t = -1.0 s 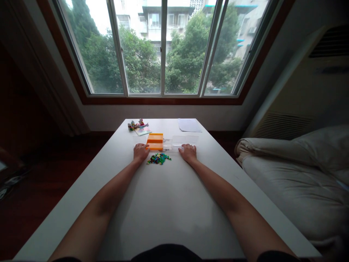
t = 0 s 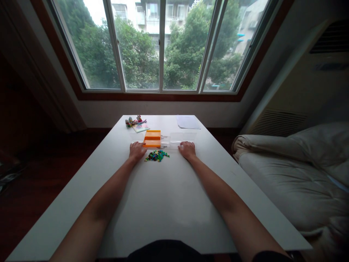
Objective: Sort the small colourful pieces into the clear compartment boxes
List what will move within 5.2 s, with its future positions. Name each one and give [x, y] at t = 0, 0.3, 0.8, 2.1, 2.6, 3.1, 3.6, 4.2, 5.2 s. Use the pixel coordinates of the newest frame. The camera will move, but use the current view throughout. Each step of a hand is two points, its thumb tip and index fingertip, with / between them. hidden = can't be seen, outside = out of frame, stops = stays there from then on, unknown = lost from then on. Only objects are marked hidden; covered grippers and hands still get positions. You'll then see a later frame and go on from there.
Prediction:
left hand: [146, 149]/[145, 144] [146, 149]/[145, 145] [145, 150]/[144, 142] [162, 160]/[164, 149] [163, 158]/[165, 152] [157, 151]/[159, 150] [158, 153]/[160, 152] [158, 155]/[160, 154] [162, 158]/[161, 157]
right hand: [180, 146]/[181, 146] [180, 146]/[181, 146] [180, 146]/[181, 145] [172, 156]/[170, 155] [171, 155]/[169, 153] [170, 154]/[166, 154] [169, 155]/[167, 156] [168, 156]/[166, 155] [191, 140]/[190, 138]

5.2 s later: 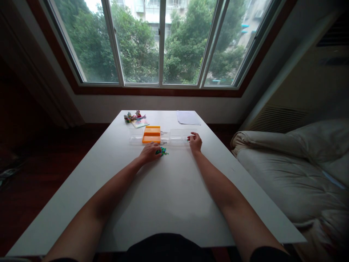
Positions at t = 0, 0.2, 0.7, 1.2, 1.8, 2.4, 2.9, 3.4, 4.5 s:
bright green brick: hidden hidden hidden [163, 145] [162, 146] [172, 137] [186, 137] stops
left hand: [162, 154]/[161, 153] [161, 154]/[161, 153] [161, 152]/[161, 152] [160, 148]/[160, 148] [159, 147]/[160, 147] [158, 149]/[159, 149] [157, 151]/[160, 150] [158, 152]/[158, 150] [162, 148]/[161, 149]
right hand: [192, 136]/[191, 134] [189, 137]/[187, 135] [172, 145]/[169, 144] [165, 149]/[164, 148] [163, 148]/[162, 149] [175, 140]/[172, 140] [185, 138]/[185, 135] [173, 143]/[171, 143] [164, 150]/[163, 149]

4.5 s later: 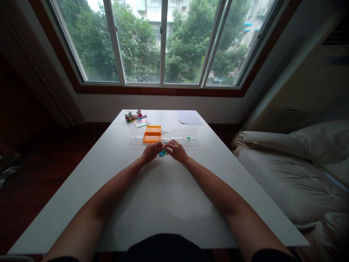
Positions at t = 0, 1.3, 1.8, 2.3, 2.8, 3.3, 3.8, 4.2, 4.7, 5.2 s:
left hand: [163, 148]/[161, 149] [162, 155]/[164, 154] [160, 154]/[160, 154] [159, 154]/[162, 154] [159, 154]/[161, 154] [161, 153]/[162, 154] [151, 139]/[151, 140] [135, 137]/[135, 137] [136, 138]/[137, 137] [143, 142]/[145, 139]
right hand: [165, 149]/[164, 149] [183, 139]/[181, 139] [182, 139]/[181, 139] [182, 139]/[180, 140] [181, 139]/[180, 140] [181, 140]/[180, 140] [181, 140]/[179, 140] stops

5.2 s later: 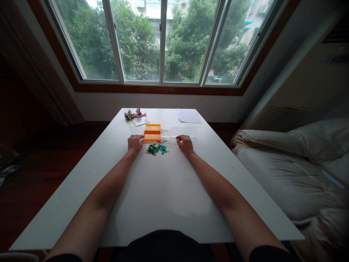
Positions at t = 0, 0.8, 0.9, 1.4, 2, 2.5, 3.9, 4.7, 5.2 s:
left hand: [142, 140]/[144, 137] [143, 141]/[144, 139] [143, 141]/[144, 139] [143, 141]/[145, 140] [143, 141]/[144, 141] [143, 141]/[144, 141] [143, 139]/[146, 138] [151, 149]/[152, 149] [155, 149]/[155, 149]
right hand: [178, 140]/[176, 139] [170, 146]/[170, 138] [170, 146]/[170, 139] [169, 146]/[169, 138] [170, 146]/[169, 140] [170, 146]/[169, 140] [180, 139]/[178, 137] [172, 142]/[170, 142] [172, 141]/[171, 142]

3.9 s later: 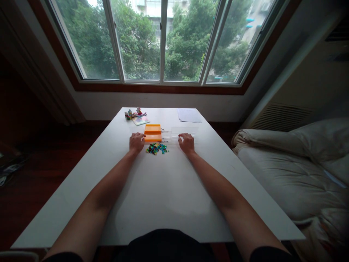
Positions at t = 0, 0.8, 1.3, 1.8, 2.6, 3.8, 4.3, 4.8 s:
left hand: [144, 139]/[146, 137] [151, 149]/[153, 148] [156, 148]/[155, 149] [157, 149]/[158, 148] [154, 143]/[155, 143] [141, 138]/[143, 136] [144, 141]/[147, 139] [145, 141]/[148, 141]
right hand: [180, 138]/[179, 137] [173, 141]/[171, 141] [173, 141]/[171, 141] [170, 143]/[169, 143] [167, 147]/[164, 147] [162, 148]/[161, 148] [156, 146]/[155, 146] [158, 148]/[156, 146]

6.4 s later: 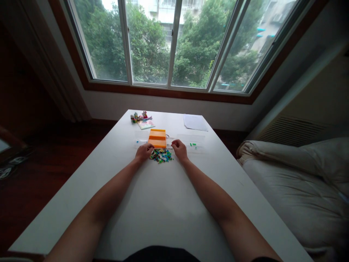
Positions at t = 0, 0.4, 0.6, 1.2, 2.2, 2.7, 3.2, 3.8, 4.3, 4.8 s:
left hand: [152, 149]/[154, 149] [152, 149]/[154, 149] [153, 149]/[154, 149] [152, 148]/[154, 149] [153, 149]/[154, 149] [153, 149]/[154, 149] [163, 156]/[165, 151] [165, 160]/[169, 154] stops
right hand: [173, 145]/[172, 144] [175, 143]/[173, 140] [172, 147]/[169, 146] [172, 157]/[169, 157] [173, 144]/[174, 143] [175, 146]/[172, 145] [173, 152]/[169, 150] [175, 152]/[173, 152] [198, 141]/[197, 139] [179, 146]/[176, 145]

